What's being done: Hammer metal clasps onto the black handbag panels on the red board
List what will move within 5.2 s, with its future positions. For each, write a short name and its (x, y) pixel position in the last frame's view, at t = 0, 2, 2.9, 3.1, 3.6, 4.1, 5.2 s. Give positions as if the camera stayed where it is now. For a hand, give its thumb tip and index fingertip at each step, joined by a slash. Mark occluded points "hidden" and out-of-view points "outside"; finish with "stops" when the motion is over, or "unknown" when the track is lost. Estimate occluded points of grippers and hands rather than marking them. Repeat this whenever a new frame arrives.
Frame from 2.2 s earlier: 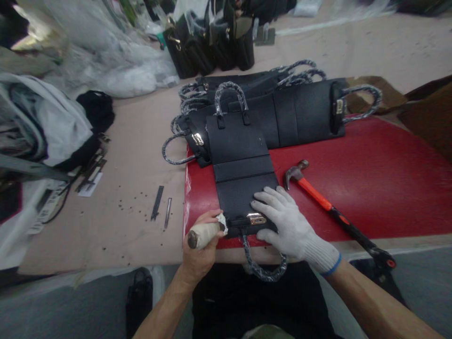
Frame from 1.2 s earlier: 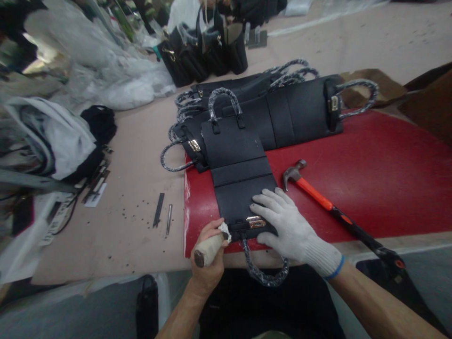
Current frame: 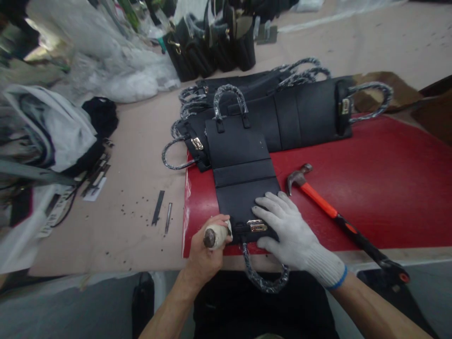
claw hammer with orange and black handle: (332, 213) (397, 321) hidden hidden (389, 216) stops
punch tool wrapped in white tape: (217, 235) (231, 222) hidden hidden hidden hidden (237, 221)
right hand: (266, 235)/(253, 211) (376, 322)/(362, 321) unknown

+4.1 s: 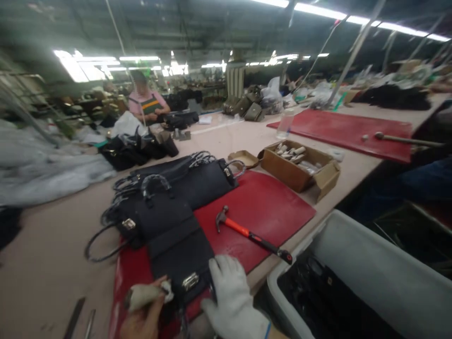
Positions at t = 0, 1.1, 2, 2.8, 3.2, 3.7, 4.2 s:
punch tool wrapped in white tape: hidden (166, 279) (182, 286) (186, 287) (183, 294) (183, 290) (184, 280)
right hand: (206, 299)/(210, 260) (216, 302)/(215, 306) (217, 277)/(205, 254) stops

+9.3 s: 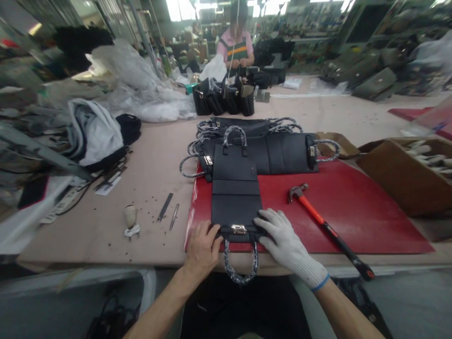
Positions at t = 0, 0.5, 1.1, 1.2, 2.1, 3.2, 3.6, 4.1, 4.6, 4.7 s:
flat dark metal chisel: (165, 207) (165, 207) (165, 207) (165, 207) (165, 207) (161, 200) (194, 209) (227, 221) stops
shiny metal clasp: (239, 229) (244, 230) (244, 232) (242, 235) (232, 250) (232, 250) (232, 250) (232, 250) hidden hidden
left hand: (217, 235)/(219, 226) (231, 234)/(231, 233) (225, 235)/(233, 235) (223, 234)/(233, 234) (221, 238)/(233, 233) (164, 204)/(163, 209) (197, 209)/(194, 205) (231, 224)/(231, 221) stops
right hand: (267, 235)/(255, 222) (252, 233)/(255, 229) (256, 228)/(251, 230) (257, 228)/(252, 231) (257, 237)/(250, 222) stops

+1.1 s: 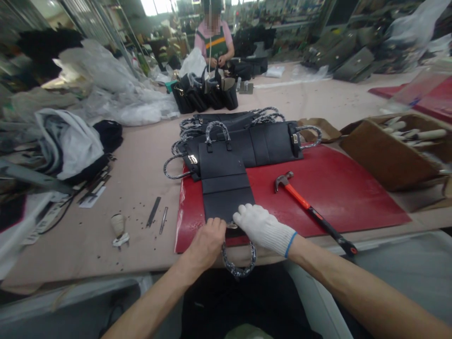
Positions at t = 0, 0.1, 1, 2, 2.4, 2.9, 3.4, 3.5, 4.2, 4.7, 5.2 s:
flat dark metal chisel: (153, 212) (153, 212) (153, 212) (147, 205) (178, 210) (213, 218) (214, 218) (215, 218) (218, 218) (224, 221) (228, 220)
shiny metal clasp: (232, 226) (230, 229) (220, 246) (220, 246) (220, 246) (220, 246) hidden hidden hidden hidden hidden
left hand: (214, 231)/(223, 230) (212, 231)/(223, 229) (209, 235)/(221, 228) (151, 208)/(150, 214) (182, 209)/(180, 205) (219, 220)/(219, 217) (219, 221)/(219, 218) (219, 221)/(219, 218) (222, 220)/(226, 218) (225, 221)/(229, 220) (228, 223)/(232, 221)
right hand: (244, 220)/(240, 223) (246, 221)/(241, 224) (246, 229)/(238, 216) (246, 230)/(239, 216) (245, 231)/(238, 216) (245, 231)/(238, 215) (245, 231)/(239, 215) (245, 231)/(239, 215) (245, 231)/(239, 215) (257, 225)/(253, 212) (314, 219)/(315, 209)

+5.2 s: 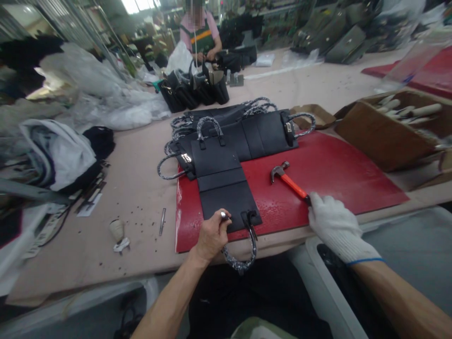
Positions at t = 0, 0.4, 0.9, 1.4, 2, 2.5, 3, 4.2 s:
claw hammer with orange and black handle: (305, 197) (305, 195) (320, 224) (286, 236) (296, 198) stops
flat dark metal chisel: (225, 216) (228, 213) (227, 212) (228, 215) (226, 215) (221, 219) (215, 217) (227, 215)
right hand: (312, 206)/(313, 196) (301, 200)/(294, 204) (294, 230)/(286, 228) (289, 234)/(289, 238) (266, 209)/(264, 197) (249, 221)/(243, 203) (247, 221)/(242, 203) (251, 218)/(247, 201)

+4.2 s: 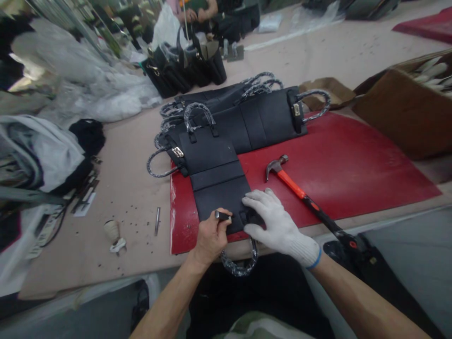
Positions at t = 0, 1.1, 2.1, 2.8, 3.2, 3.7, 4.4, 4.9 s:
claw hammer with orange and black handle: (302, 195) (319, 191) (298, 239) (299, 199) stops
flat dark metal chisel: (222, 217) (227, 216) (228, 219) (228, 215) (159, 202) (135, 209) (133, 222) (133, 222)
thin silver hole punch: (157, 221) (157, 221) (157, 221) (157, 221) (157, 221) (157, 221) (176, 211) (217, 212)
left hand: (225, 218)/(230, 215) (229, 219)/(233, 215) (230, 219)/(234, 216) (231, 221)/(236, 218) (169, 203)/(168, 201) (144, 216)/(148, 215) (175, 208)/(173, 202) (218, 210)/(217, 209)
right hand: (250, 221)/(245, 201) (308, 198)/(298, 195) (290, 236)/(297, 242) (245, 224)/(236, 206) (243, 226)/(236, 206) (241, 221)/(236, 204) (242, 224)/(235, 206) (242, 225)/(235, 206)

